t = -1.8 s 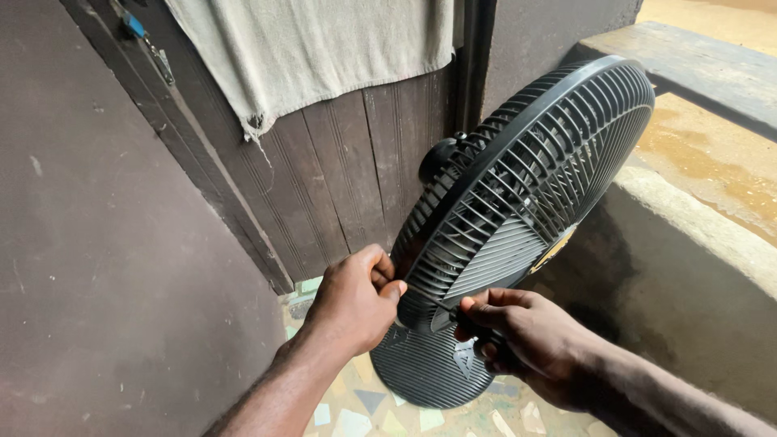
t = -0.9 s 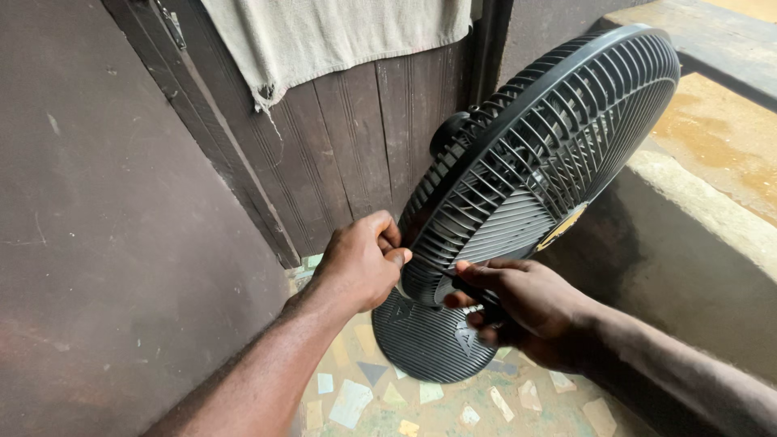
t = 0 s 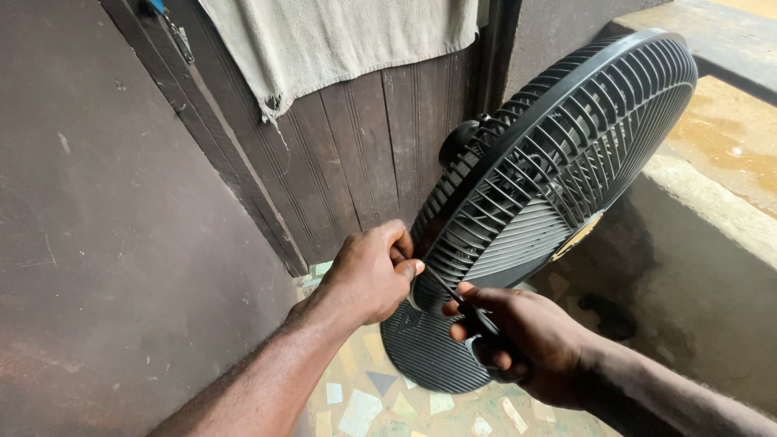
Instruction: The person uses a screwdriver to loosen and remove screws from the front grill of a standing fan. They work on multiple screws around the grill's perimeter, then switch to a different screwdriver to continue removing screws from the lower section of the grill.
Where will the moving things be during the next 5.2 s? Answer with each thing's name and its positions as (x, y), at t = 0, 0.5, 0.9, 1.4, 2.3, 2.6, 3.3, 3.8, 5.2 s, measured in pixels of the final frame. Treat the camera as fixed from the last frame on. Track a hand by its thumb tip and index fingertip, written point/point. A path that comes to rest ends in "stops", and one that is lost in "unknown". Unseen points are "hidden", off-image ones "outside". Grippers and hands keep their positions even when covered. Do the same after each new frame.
black-handled screwdriver: (476, 318) (472, 295) (482, 311) (478, 303) (475, 311) (482, 302) (474, 296) (483, 307) (485, 304)
right hand: (464, 295)/(450, 317) (472, 303)/(466, 288) (485, 293)/(473, 293) (459, 302)/(451, 277) (468, 298)/(474, 309) (464, 304)/(459, 285) (461, 295)/(463, 304) (469, 286)/(463, 298) (464, 304)/(485, 306)

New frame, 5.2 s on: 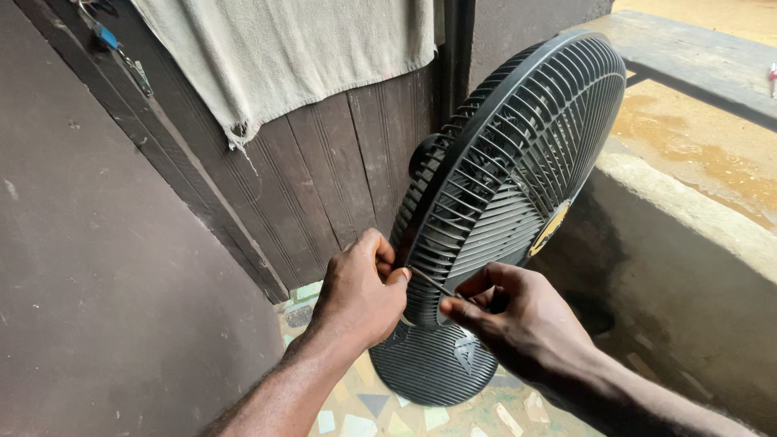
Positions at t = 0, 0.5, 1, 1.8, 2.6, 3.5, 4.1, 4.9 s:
black-handled screwdriver: (461, 302) (467, 320) (462, 309) (471, 312) (469, 319) (471, 318) (470, 315) (462, 314)
right hand: (441, 303)/(462, 305) (464, 291)/(456, 316) (448, 299)/(458, 317) (460, 304)/(462, 309) (461, 287)/(461, 319) (459, 290)/(459, 306) (463, 287)/(460, 310) (454, 299)/(460, 311)

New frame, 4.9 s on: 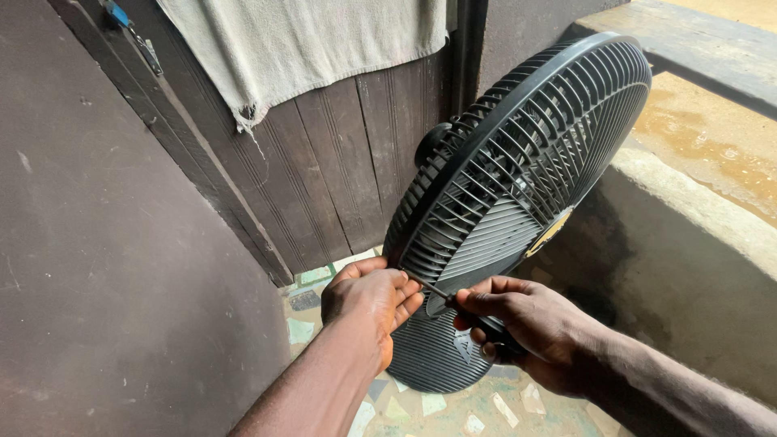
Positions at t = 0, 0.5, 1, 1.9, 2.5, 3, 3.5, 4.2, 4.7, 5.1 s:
black standing fan: (514, 180) (514, 180) (513, 181) (512, 180) (513, 182) (511, 181) (514, 182) (494, 193) stops
black-handled screwdriver: (469, 311) (469, 312) (466, 308) (474, 300) (478, 314) (474, 313) (469, 305) (515, 330) (640, 315) outside
left hand: (401, 279)/(391, 267) (401, 270)/(392, 267) (406, 274)/(392, 267) (402, 269)/(406, 272) (405, 273)/(409, 279) (403, 274)/(413, 278) (400, 269)/(409, 278) (441, 303)/(448, 307) (601, 283)/(600, 281) outside
right hand: (462, 295)/(467, 308) (461, 286)/(466, 309) (459, 305)/(468, 300) (468, 306)/(471, 287) (465, 288)/(471, 315) (472, 282)/(463, 315) (457, 306)/(467, 300) (499, 298)/(513, 333) (647, 279)/(621, 282) outside

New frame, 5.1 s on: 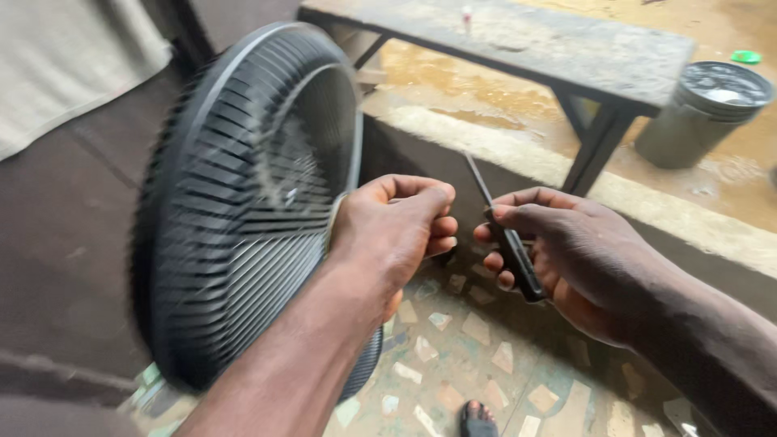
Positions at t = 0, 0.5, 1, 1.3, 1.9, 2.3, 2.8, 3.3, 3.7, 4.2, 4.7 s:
black standing fan: (249, 212) (249, 212) (249, 212) (249, 212) (249, 212) (249, 212) (249, 212) (249, 212) (249, 212) (249, 212) (236, 194)
black-handled screwdriver: (507, 243) (602, 145) (571, 67) (552, 36) (540, 42) (534, 39) (534, 39) (534, 39) hidden hidden hidden
small red and clear screwdriver: (466, 18) (466, 18) (466, 18) (466, 18) (467, 32) (483, 14) (491, 20) (446, 121) (394, 204) (348, 219) (324, 163)
small dark screw: hidden (500, 87) (508, 64) (511, 54) (517, 36) (517, 36) hidden hidden hidden hidden hidden
left hand: (446, 191)/(442, 199) (544, 76)/(538, 84) (520, 32)/(513, 42) (511, 45)/(514, 49) (474, 42)/(468, 51) (478, 32)/(464, 30) outside/(463, 6) (414, 87)/(427, 104) (337, 211)/(351, 224) (226, 284)/(10, 335) (225, 199)/(62, 195)
right hand: (503, 210)/(495, 211) (598, 121)/(582, 122) (561, 50)/(560, 57) (548, 37)/(553, 41) (531, 43)/(540, 41) (524, 30)/(545, 15) outside (469, 98)/(482, 124) (406, 193)/(398, 200) (345, 226)/(364, 245) (310, 173)/(329, 193)

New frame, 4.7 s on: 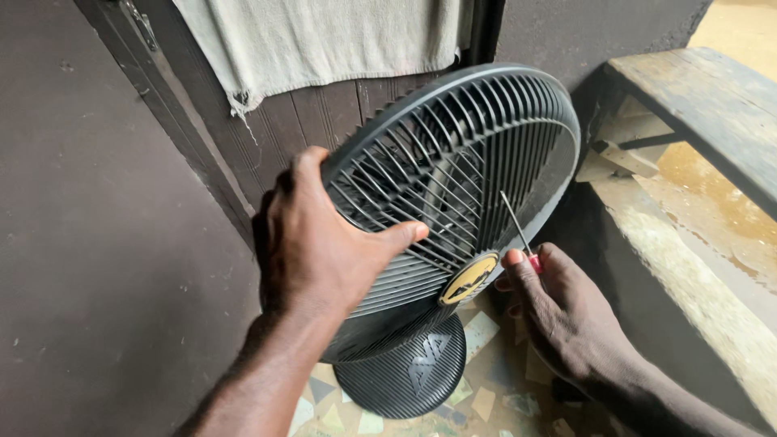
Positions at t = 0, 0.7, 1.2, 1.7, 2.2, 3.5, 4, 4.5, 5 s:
black standing fan: (431, 212) (383, 153) (351, 118) (341, 97) (343, 95) (343, 96) (335, 91) (343, 103) (360, 116)
small red and clear screwdriver: (527, 246) (503, 220) (471, 195) (447, 186) (409, 161) (412, 245) (397, 268) (391, 277) (394, 272)
left hand: (418, 236)/(322, 159) (355, 114)/(255, 67) (320, 49)/(229, 24) (315, 20)/(239, 9) (304, 18)/outside (311, 15)/outside outside (316, 17)/outside (342, 28)/(254, 1)
right hand: (507, 256)/(510, 282) (488, 222)/(487, 249) (455, 191)/(451, 214) (431, 182)/(438, 214) (395, 157)/(404, 191) (411, 251)/(417, 264) (386, 271)/(402, 293) (378, 281)/(392, 305) (390, 270)/(407, 305)

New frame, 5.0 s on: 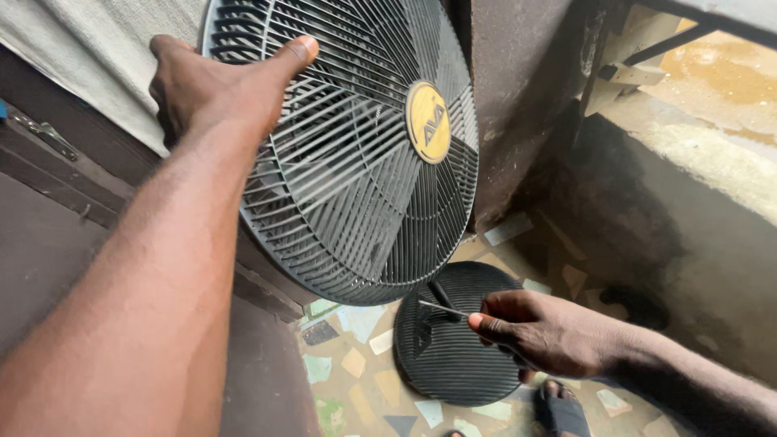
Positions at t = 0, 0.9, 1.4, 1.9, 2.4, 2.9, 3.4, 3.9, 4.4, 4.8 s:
black standing fan: (358, 146) (506, 209) (512, 198) (524, 203) (507, 196) (498, 194) (494, 191) (488, 185) (513, 179) (514, 165)
small red and clear screwdriver: (465, 316) (527, 381) (521, 375) hidden hidden hidden (537, 391) (512, 408) (496, 397) (496, 396)
left hand: (312, 51)/(187, 53) (469, 228)/(340, 188) (506, 237)/(369, 177) (510, 287)/(357, 177) (448, 380)/(355, 293) (391, 387)/(376, 363) (404, 384)/(392, 379) (410, 381)/(399, 377) (419, 368)/(403, 350) (421, 364)/(405, 370)
right hand: (464, 319)/(495, 350) (553, 402)/(542, 401) (542, 398)/(534, 392) (549, 399)/(535, 393) (530, 385)/(525, 386) (540, 392)/(527, 385) (552, 411)/(554, 406) (526, 425)/(525, 420) (518, 420)/(509, 414) (523, 420)/(515, 409)

